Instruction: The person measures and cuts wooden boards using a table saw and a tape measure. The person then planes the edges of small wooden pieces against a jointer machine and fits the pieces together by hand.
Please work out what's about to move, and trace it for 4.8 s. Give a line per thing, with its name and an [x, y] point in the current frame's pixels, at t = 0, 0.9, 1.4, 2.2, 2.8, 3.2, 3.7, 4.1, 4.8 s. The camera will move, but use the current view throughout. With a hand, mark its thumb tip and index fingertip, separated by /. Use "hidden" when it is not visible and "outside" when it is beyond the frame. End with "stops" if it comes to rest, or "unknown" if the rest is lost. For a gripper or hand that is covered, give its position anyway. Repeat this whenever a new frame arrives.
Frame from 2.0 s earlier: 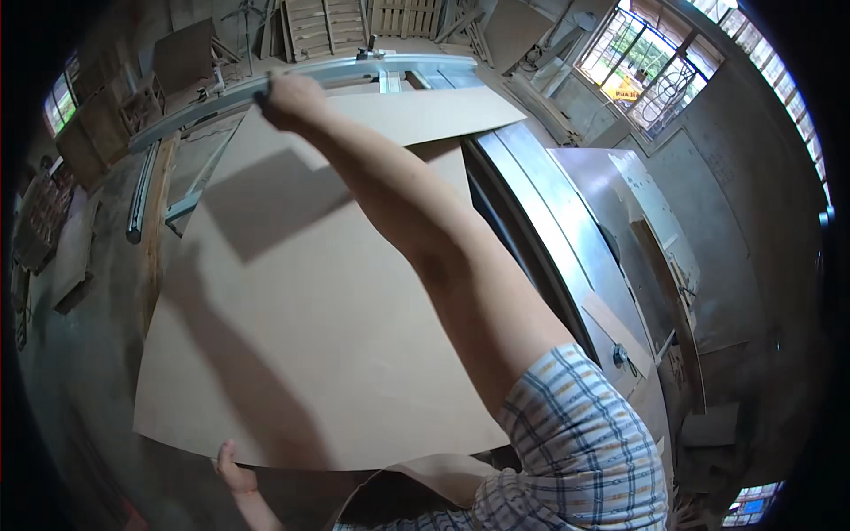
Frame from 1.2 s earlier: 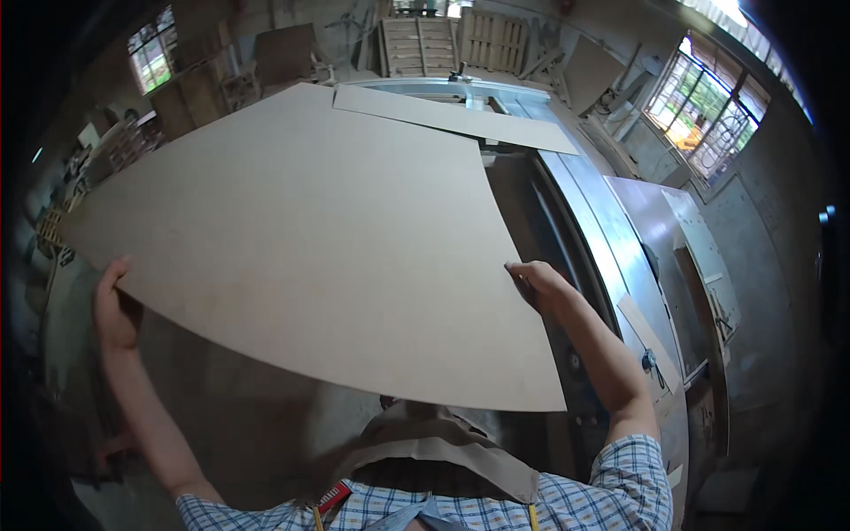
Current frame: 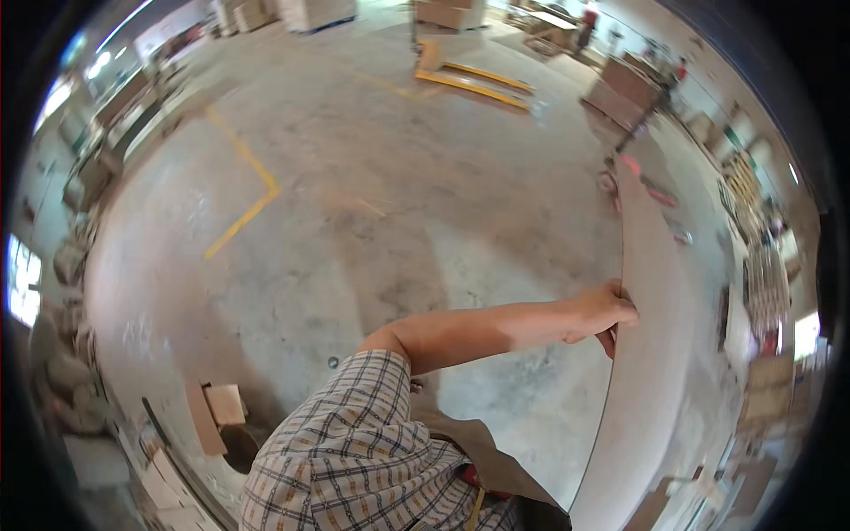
large fibreboard sheet: [648, 358] [190, 300] [156, 261] [215, 240] [175, 288] hidden hidden hidden hidden
left hand: [636, 321]/[639, 317] [173, 331]/[179, 325] [219, 335]/[220, 335] [252, 297]/[258, 302] [359, 396]/[361, 398] [396, 443]/[398, 445] [471, 437]/[473, 433] [500, 484]/[499, 478] outside
right hand: [595, 489]/[585, 485] [407, 236]/[405, 243] [327, 233]/[327, 242] [284, 200]/[287, 207] [272, 347]/[275, 348] [285, 426]/[288, 426] outside outside outside

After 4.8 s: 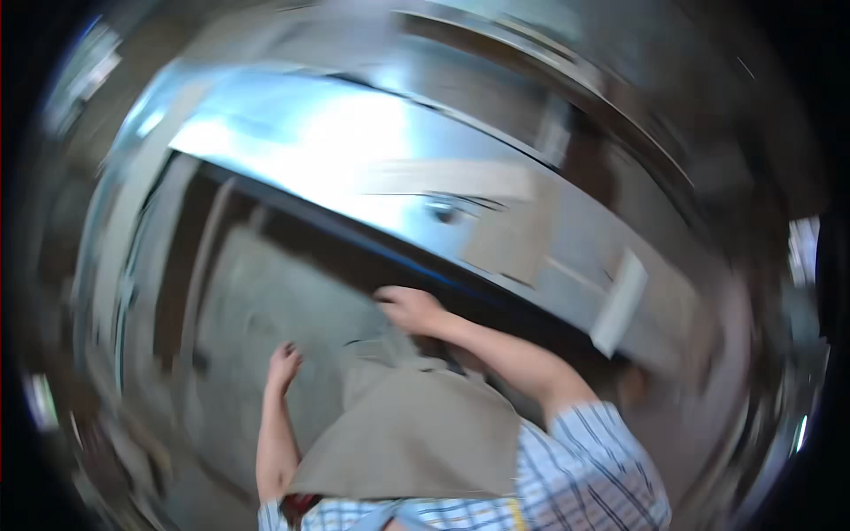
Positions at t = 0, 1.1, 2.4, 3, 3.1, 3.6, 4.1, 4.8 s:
long fibreboard strip: [122, 219] [122, 219] [159, 210] [165, 178] [165, 168] [167, 213] stops
short white wooden strip: [619, 303] [619, 303] [619, 303] [619, 303] [619, 303] [619, 303] [619, 303] [700, 344]
steel sliding saw table: [412, 179] [322, 154] [356, 160] [377, 163] [416, 175] [497, 258] stops
left hand: [296, 350]/[291, 340] [222, 240]/[205, 230] [186, 194]/[181, 185] [175, 200]/[171, 194] [178, 194]/[175, 184] [417, 288]/[431, 258] [550, 305]/[571, 273] [678, 333]/[691, 314]
right hand: [387, 307]/[380, 297] [357, 216]/[338, 200] [420, 252]/[403, 236] [435, 264]/[417, 246] [431, 256]/[413, 238] [436, 280]/[438, 266] [615, 374]/[623, 372] [680, 367]/[688, 368]

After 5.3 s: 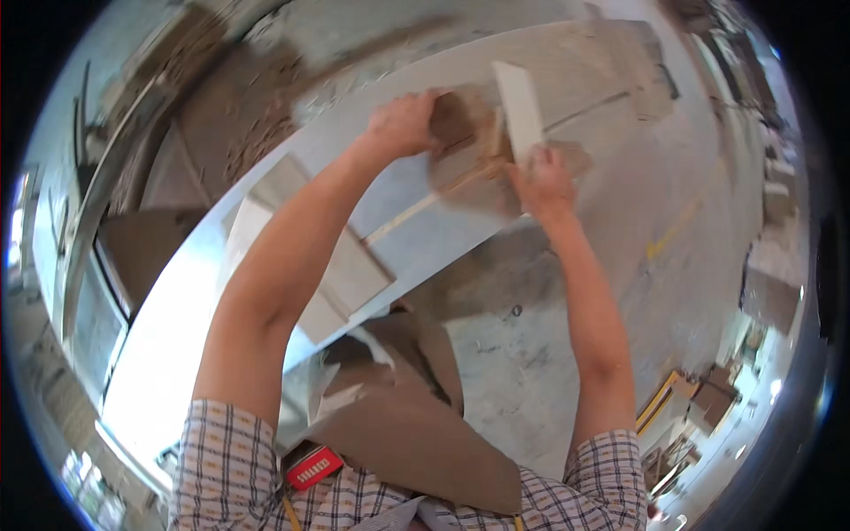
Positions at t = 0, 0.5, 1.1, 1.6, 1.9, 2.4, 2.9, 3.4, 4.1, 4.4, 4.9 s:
small square wooden block: [450, 122] [222, 335] [208, 421] [184, 435] [167, 442] [147, 438] [133, 428] stops
silver tape measure: [273, 290] [273, 290] [286, 318] [218, 393] [172, 375] [159, 423] [132, 350] [124, 377] stops
short white wooden strip: [519, 113] [521, 143] [521, 143] [521, 143] [521, 143] [521, 143] hidden hidden hidden hidden hidden
left hand: [438, 150]/[433, 102] [228, 347]/[232, 332] [218, 420]/[201, 397] [187, 435]/[188, 425] [171, 433]/[156, 419] [154, 432]/[148, 417] [136, 419]/[133, 412] [134, 417]/[136, 405] [134, 415]/[134, 399] stops
right hand: [521, 166]/[539, 154] [340, 313]/[327, 286] [274, 345]/[258, 319] [186, 407]/[193, 408] [159, 408]/[161, 395] [165, 446]/[130, 423] [129, 368]/[128, 364] [120, 390]/[118, 389] stops

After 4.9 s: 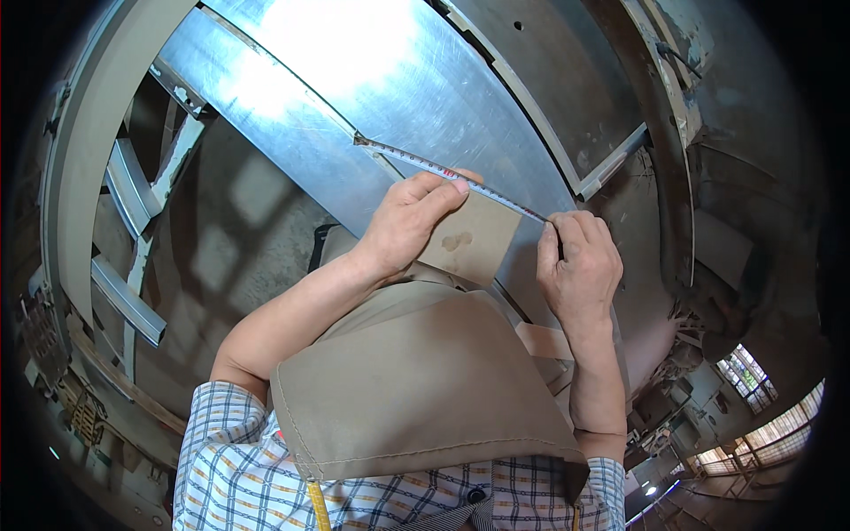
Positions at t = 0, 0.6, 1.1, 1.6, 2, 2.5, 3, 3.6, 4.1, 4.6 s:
small square wooden block: [470, 235] [459, 233] [453, 230] [458, 227] [457, 226] [455, 225] [455, 226] [467, 231] stops
silver tape measure: [560, 238] [555, 235] [549, 230] stops
left hand: [463, 184]/[478, 190] [451, 177]/[468, 183] [442, 175]/[460, 180] [446, 175]/[461, 180] [449, 175]/[461, 181] [446, 173]/[457, 184] [448, 173]/[461, 181] [468, 190]/[472, 186] stops

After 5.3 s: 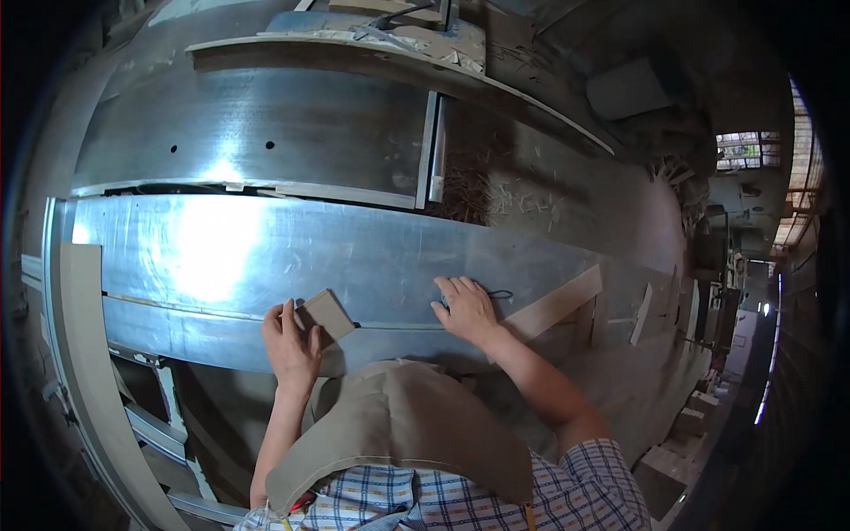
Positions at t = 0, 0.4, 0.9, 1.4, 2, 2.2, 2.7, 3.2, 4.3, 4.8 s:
saw rip fence with blue base: [405, 56] [405, 56] [431, 85] [434, 82] [443, 76] [466, 77] [449, 117] [440, 141] stops
left hand: [311, 327]/[288, 300] [400, 223]/[403, 190] [351, 47]/[332, 53] [402, 44]/[384, 47] [393, 47]/[382, 48] [410, 54]/[397, 56] [400, 93]/[387, 107] [396, 117]/[384, 123] [416, 190]/[394, 160] [414, 191]/[392, 160]
right hand: [435, 305]/[436, 284] [468, 252]/[474, 229] [438, 107]/[442, 97] [426, 114]/[424, 102] [494, 133]/[494, 112] [521, 117]/[521, 95] [520, 163]/[522, 136] [521, 190]/[522, 158] [508, 154]/[510, 140] [513, 154]/[512, 145]

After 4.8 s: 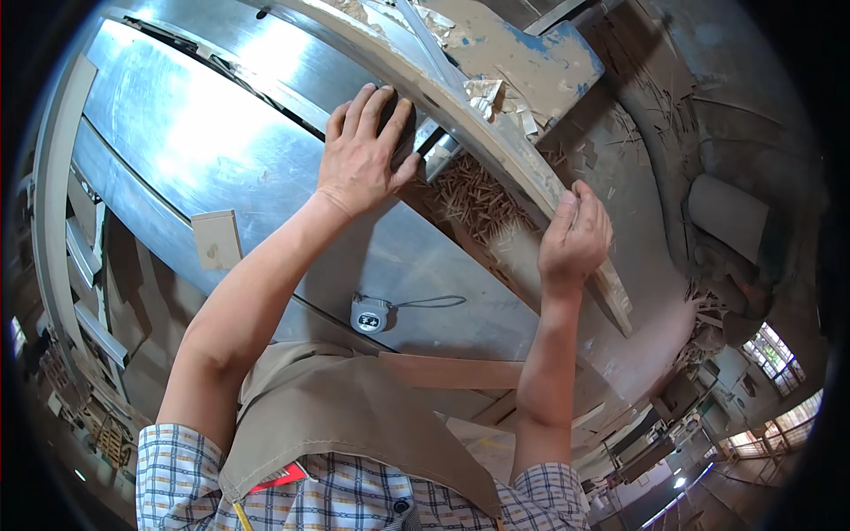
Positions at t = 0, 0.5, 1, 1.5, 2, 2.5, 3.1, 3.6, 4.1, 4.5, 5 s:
saw rip fence with blue base: [481, 119] [474, 120] [455, 96] [434, 85] [420, 51] [426, 41] [423, 44] [466, 76] [474, 71] stops
left hand: [413, 153]/[407, 99] [413, 152]/[406, 97] [419, 161]/[409, 108] [416, 163]/[407, 106] [412, 108]/[406, 75] outside/[384, 2] outside/[386, 5] outside [365, 347]/[399, 331] [358, 304]/[394, 286] [395, 362]/[435, 344]
right hand: [570, 196]/[580, 184] [606, 131]/[593, 126] [584, 121]/[576, 122] [579, 101]/[573, 102] outside outside outside [495, 361]/[502, 350] [466, 380]/[487, 365] [502, 389]/[523, 391] [535, 405]/[545, 416]

